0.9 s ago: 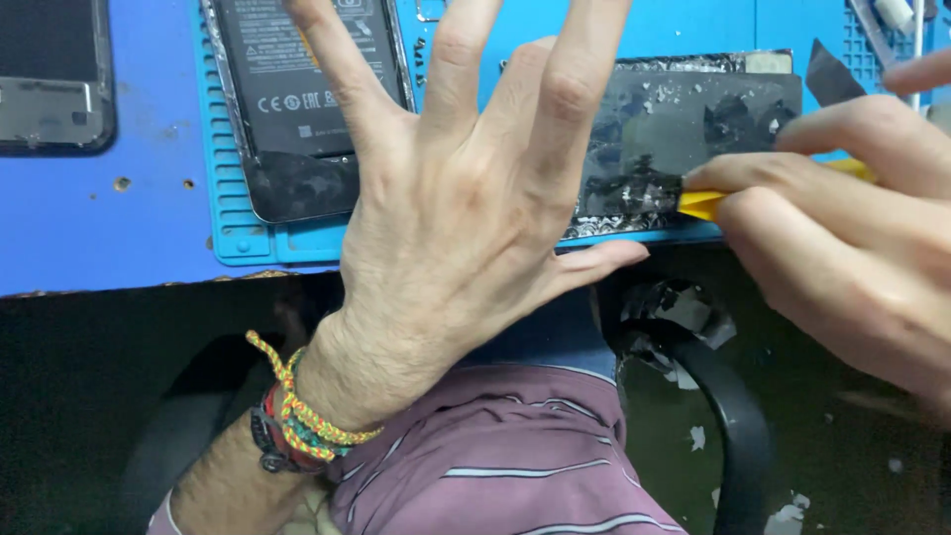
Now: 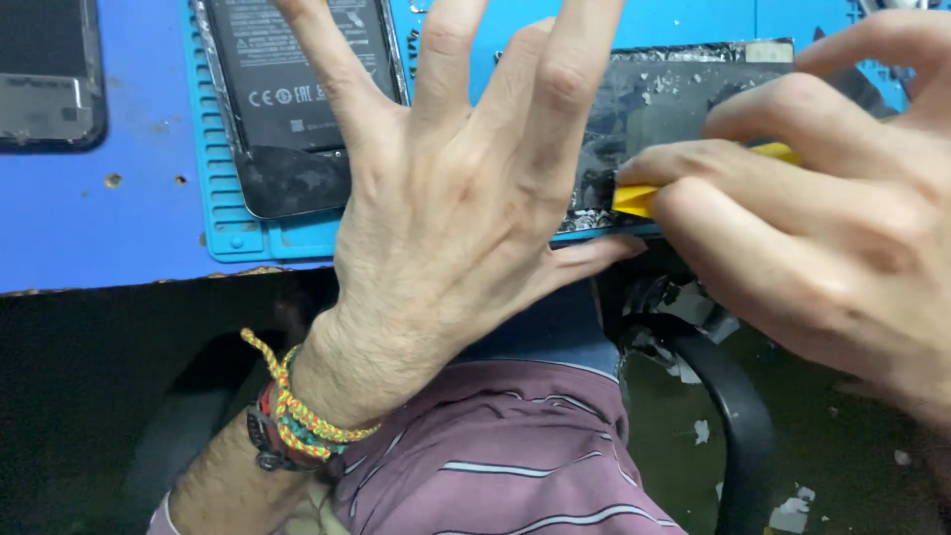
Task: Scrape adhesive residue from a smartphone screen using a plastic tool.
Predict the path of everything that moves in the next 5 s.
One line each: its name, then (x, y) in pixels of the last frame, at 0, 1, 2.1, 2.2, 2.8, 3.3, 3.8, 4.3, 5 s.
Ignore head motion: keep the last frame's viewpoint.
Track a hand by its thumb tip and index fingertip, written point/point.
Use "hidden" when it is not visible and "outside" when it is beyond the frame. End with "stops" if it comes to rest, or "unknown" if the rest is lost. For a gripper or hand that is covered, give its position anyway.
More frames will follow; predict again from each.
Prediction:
yellow plastic scraper tool: (654, 195) (783, 181) (742, 205) (670, 216) (709, 210) (712, 208) (721, 201) (653, 204) (605, 206)
dark smartphone screen panel with adhesive residue: (646, 131) (694, 125) (652, 142) (652, 138) (656, 140) (657, 140) (661, 142) (637, 135) (617, 132)
left hand: (637, 246)/outside (617, 208)/outside (593, 236)/outside (591, 239)/outside (591, 238)/(551, 0) (588, 235)/(554, 6) (594, 233)/(548, 6) (594, 227)/(559, 5) (593, 239)/(524, 8)
right hand: (745, 199)/(747, 207) (792, 205)/(776, 169) (752, 222)/(759, 226) (746, 224)/(747, 229) (727, 223)/(720, 223) (724, 223)/(714, 223) (732, 210)/(728, 215) (673, 196)/(673, 212) (669, 209)/(665, 216)

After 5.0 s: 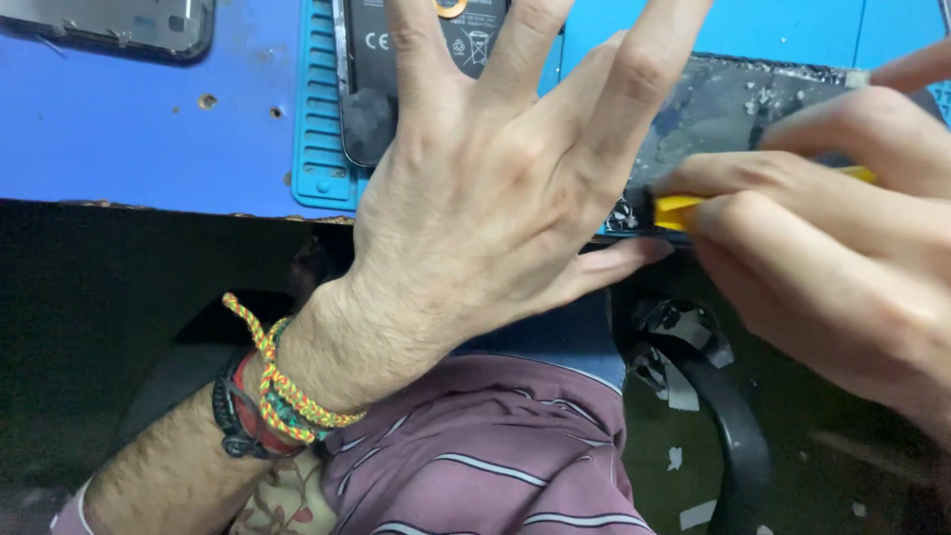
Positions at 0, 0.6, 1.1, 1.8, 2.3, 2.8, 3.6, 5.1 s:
yellow plastic scraper tool: (687, 210) (796, 208) (764, 199) (706, 195) (764, 202) outside outside (694, 175)
dark smartphone screen panel with adhesive residue: (736, 131) (803, 136) (801, 127) (775, 101) (821, 45) outside (939, 154) (739, 99)
left hand: (663, 242)/outside (710, 207)/outside (680, 219)/outside (647, 116)/outside (679, 175)/outside (900, 188)/outside (740, 234)/outside (653, 226)/outside
right hand: (758, 220)/(750, 228) (814, 216)/(805, 225) (791, 203)/(750, 193) (775, 199)/(765, 206) (781, 209)/(751, 210) outside outside (718, 177)/(718, 184)

